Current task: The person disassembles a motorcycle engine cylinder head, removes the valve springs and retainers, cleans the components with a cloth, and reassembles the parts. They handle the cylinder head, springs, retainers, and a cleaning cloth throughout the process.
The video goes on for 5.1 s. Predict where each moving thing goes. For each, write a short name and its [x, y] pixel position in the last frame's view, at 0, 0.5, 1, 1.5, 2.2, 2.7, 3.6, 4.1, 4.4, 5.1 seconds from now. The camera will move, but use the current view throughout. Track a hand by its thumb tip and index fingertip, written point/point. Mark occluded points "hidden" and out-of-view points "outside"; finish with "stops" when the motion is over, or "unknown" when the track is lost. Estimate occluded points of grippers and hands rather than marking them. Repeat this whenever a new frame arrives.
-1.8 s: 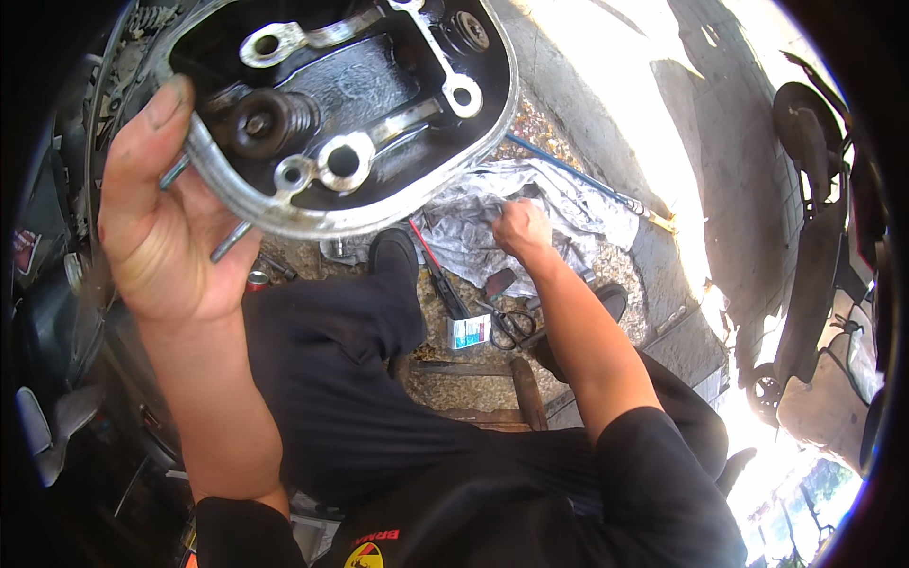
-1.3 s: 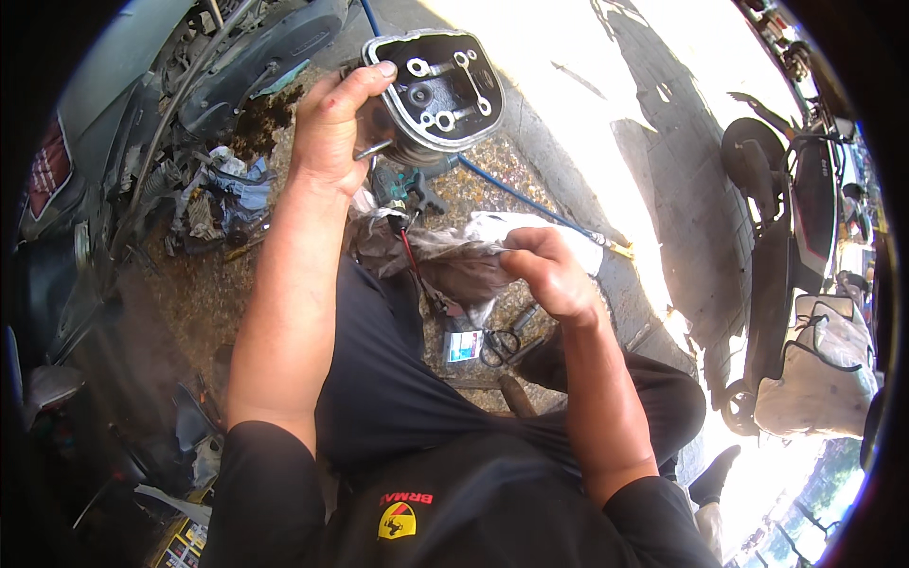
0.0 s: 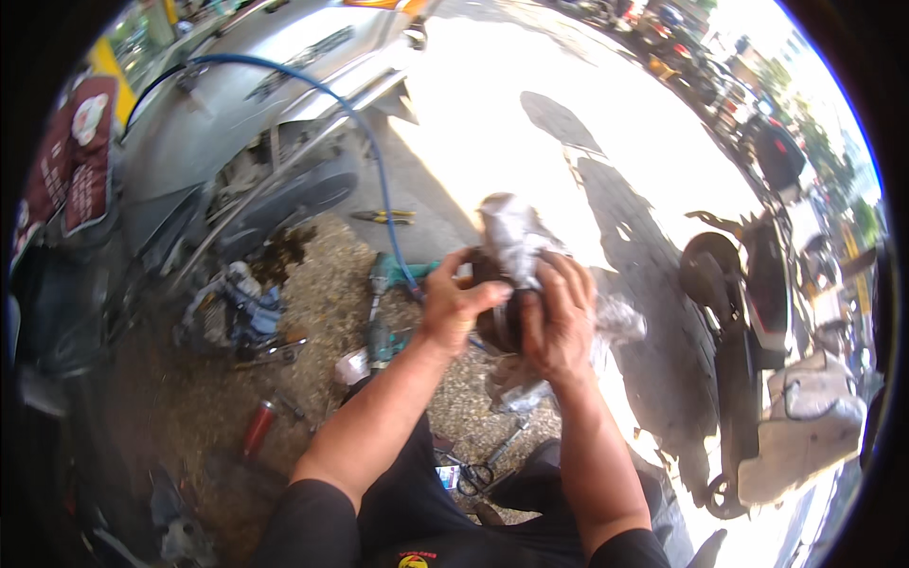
finned metal cylinder head: [500, 295] [535, 318] [536, 307] [532, 315] [508, 321] [500, 322] [496, 307] [504, 309] [516, 319] [463, 286]
stained white cleaning cloth: [537, 291] [549, 382] [546, 371] [553, 377] [556, 315] [567, 375] [544, 367] [533, 377] [550, 360] [554, 307]
left hand: [505, 286]/[490, 250] [535, 305]/[508, 271] [538, 320]/[508, 261] [537, 330]/[496, 270] [503, 325]/[486, 273] [476, 315]/[461, 271] [445, 286]/[463, 264] [478, 308]/[461, 255] [516, 367]/[494, 270] [393, 280]/[465, 260]
right hand: [532, 291]/[540, 265] [565, 320]/[560, 329] [610, 268]/[607, 256] [587, 301]/[586, 285] [554, 278]/[566, 280] [592, 345]/[582, 338] [573, 336]/[562, 327] [585, 324]/[566, 310] [593, 316]/[570, 305] [493, 333]/[506, 329]

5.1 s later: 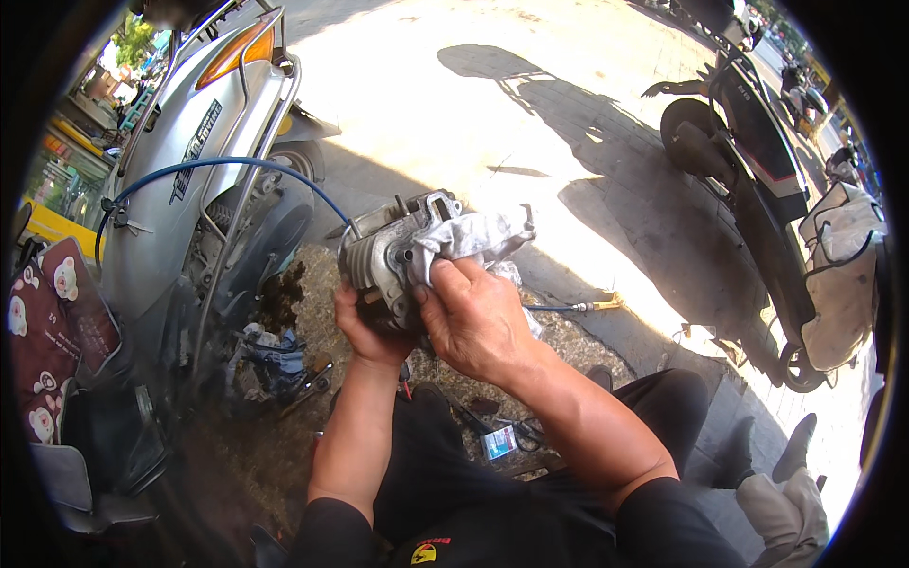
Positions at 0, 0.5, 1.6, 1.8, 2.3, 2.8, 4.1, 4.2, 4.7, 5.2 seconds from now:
finned metal cylinder head: [393, 263] [405, 270] [400, 274] [416, 279] [426, 282] [402, 274] [458, 269] [463, 273] [461, 283] [428, 253]
stained white cleaning cloth: [477, 244] [471, 259] [460, 219] [490, 306] [510, 239] [483, 252] [517, 374] [528, 366] [525, 341] [472, 360]
left hand: [328, 286]/[385, 239] [333, 277]/[403, 236] [346, 298]/[396, 245] [361, 291]/[406, 252] [338, 302]/[397, 248] [327, 287]/[382, 242] [488, 325]/[429, 230] [494, 323]/[433, 234] [431, 280]/[459, 234] [420, 269]/[411, 217]
right hand: [426, 295]/[439, 286] [481, 281]/[484, 250] [461, 244]/[463, 236] [475, 212]/[483, 206] [515, 136]/[519, 143] [481, 267]/[480, 280] [541, 261]/[502, 261] [546, 257]/[510, 262] [542, 244]/[539, 235] [498, 273]/[490, 261]

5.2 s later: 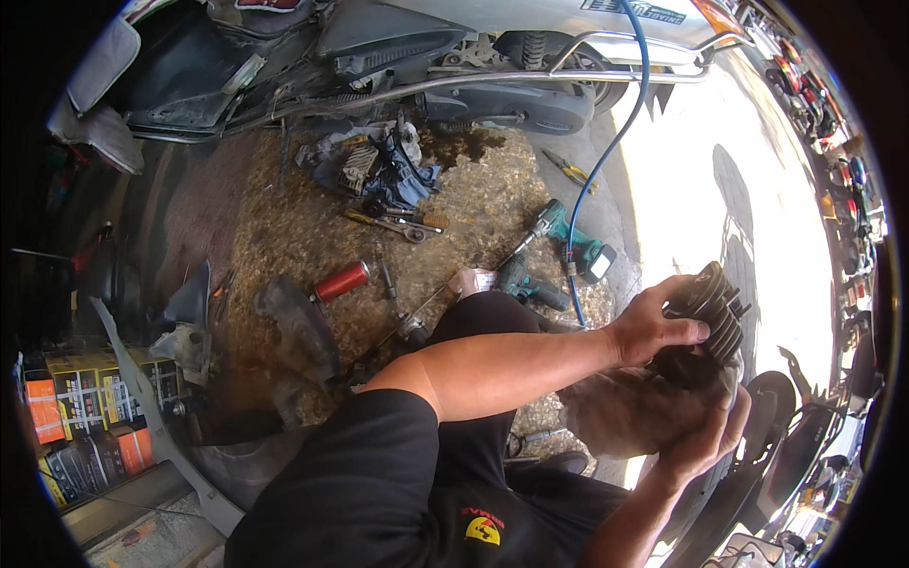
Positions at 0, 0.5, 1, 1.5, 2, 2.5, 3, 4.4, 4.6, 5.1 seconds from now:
finned metal cylinder head: [700, 325] [690, 316] [679, 271] [687, 306] [643, 352] [582, 347] [561, 340] stops
stained white cleaning cloth: [642, 409] [616, 396] [628, 387] [639, 377] [653, 420] [620, 439] [613, 421] [614, 397] [611, 392] [627, 388]
left hand: [704, 337]/[704, 284] [690, 299]/[706, 279] [673, 256]/[689, 237] [632, 227]/[666, 240] [638, 328]/[628, 325] [576, 337]/[570, 334] [554, 328]/[549, 326] [674, 435]/[671, 412] [655, 436]/[659, 420] [640, 415]/[632, 411]
right hand: [729, 399]/[724, 382] [717, 344]/[708, 340] [701, 347]/[682, 341] [722, 380]/[710, 379] [735, 450]/[726, 446] [689, 479]/[687, 481] [682, 464]/[682, 467] [682, 400]/[675, 398] [689, 399]/[676, 396] [656, 420]/[671, 379]

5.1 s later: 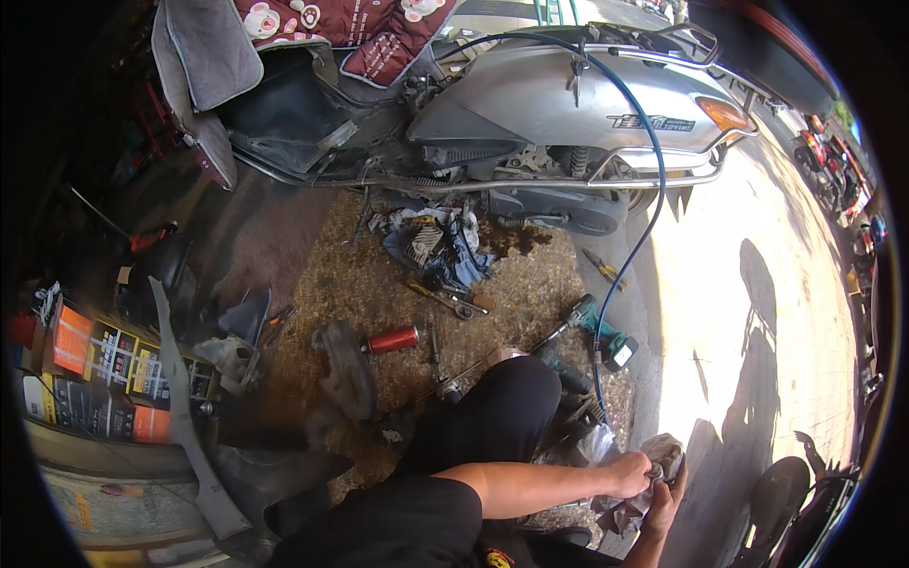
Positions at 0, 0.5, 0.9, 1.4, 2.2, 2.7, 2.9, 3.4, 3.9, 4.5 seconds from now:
stained white cleaning cloth: [636, 466] [610, 483] [581, 490] stops
metal valve cover with dark interior: [335, 135] [335, 135] [335, 135] [335, 135] [343, 138] [345, 146] [388, 184] [618, 416] [592, 472] [581, 472]
rocker arm holder assembly: hidden hidden hidden hidden hidden [338, 143] [384, 177] [622, 411] [593, 470] [585, 469]
left hand: [644, 482]/[637, 479] [633, 414]/[634, 405] [419, 219]/[419, 219] [343, 154]/[334, 157] [337, 143]/[327, 144] [336, 165]/[330, 162] [371, 214]/[365, 203] [579, 422]/[590, 411] [571, 472]/[578, 465] [570, 471]/[593, 456]
right hand: [659, 487]/[676, 452] [657, 471]/[653, 469] [643, 325]/[655, 309] [429, 161]/[431, 154] [428, 161]/[431, 151] [428, 156]/[432, 148] [481, 194]/[485, 185] [701, 467]/[698, 464] [713, 567]/[713, 560] outside

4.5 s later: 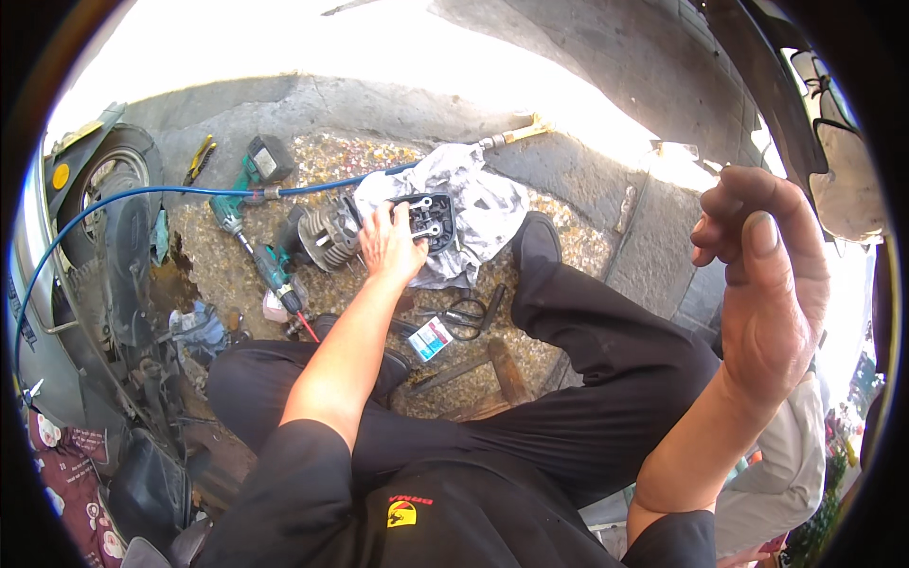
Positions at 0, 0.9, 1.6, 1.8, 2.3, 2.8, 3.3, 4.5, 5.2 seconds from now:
rocker arm holder assembly: [422, 219] [402, 210] [342, 281] [344, 271] [317, 280] [321, 296] [283, 332] [302, 243] [309, 265]
left hand: [419, 241]/[403, 206] [384, 221]/[412, 198] [307, 280]/[366, 248] [308, 274]/[357, 250] [291, 294]/[330, 255] [309, 308]/[341, 267] [260, 336]/[317, 288] [305, 291]/[301, 231] [279, 273]/[292, 256]
right hand: [764, 226]/[733, 170] [665, 185]/[650, 154] [381, 280]/[374, 241] [401, 237]/[398, 224] [427, 224]/[430, 222] [313, 255]/[319, 234] [285, 265]/[298, 247] [324, 263]/[330, 219] [328, 240]/[318, 224]

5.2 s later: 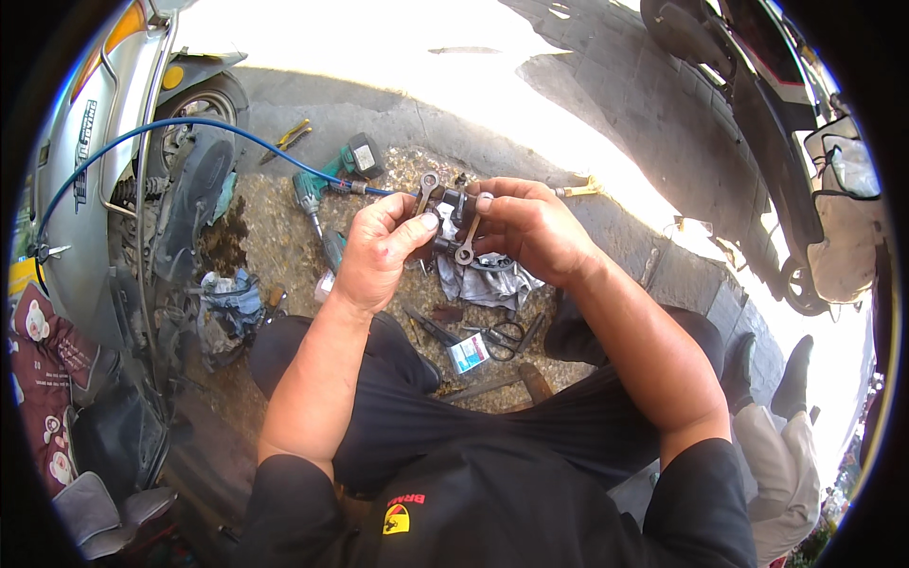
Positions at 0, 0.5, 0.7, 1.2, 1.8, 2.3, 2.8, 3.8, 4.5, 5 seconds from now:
rocker arm holder assembly: [452, 219] [448, 216] [450, 214] [427, 214] [430, 225] [426, 224] [431, 218] [443, 225] [443, 227] [487, 201]
left hand: [429, 215]/[439, 208] [422, 211]/[436, 204] [422, 213]/[437, 203] [382, 192]/[425, 179] [394, 204]/[423, 190] [390, 194]/[413, 190] [385, 184]/[406, 188] [404, 196]/[415, 188] [422, 204]/[429, 183] [413, 193]/[405, 167]
right hand: [480, 201]/[461, 195] [473, 213]/[468, 199] [472, 211]/[471, 191] [449, 271]/[437, 242] [471, 221]/[471, 208] [472, 216]/[473, 210] [474, 214]/[475, 210] [463, 229]/[466, 223] [463, 221]/[460, 199] [500, 191]/[508, 179]

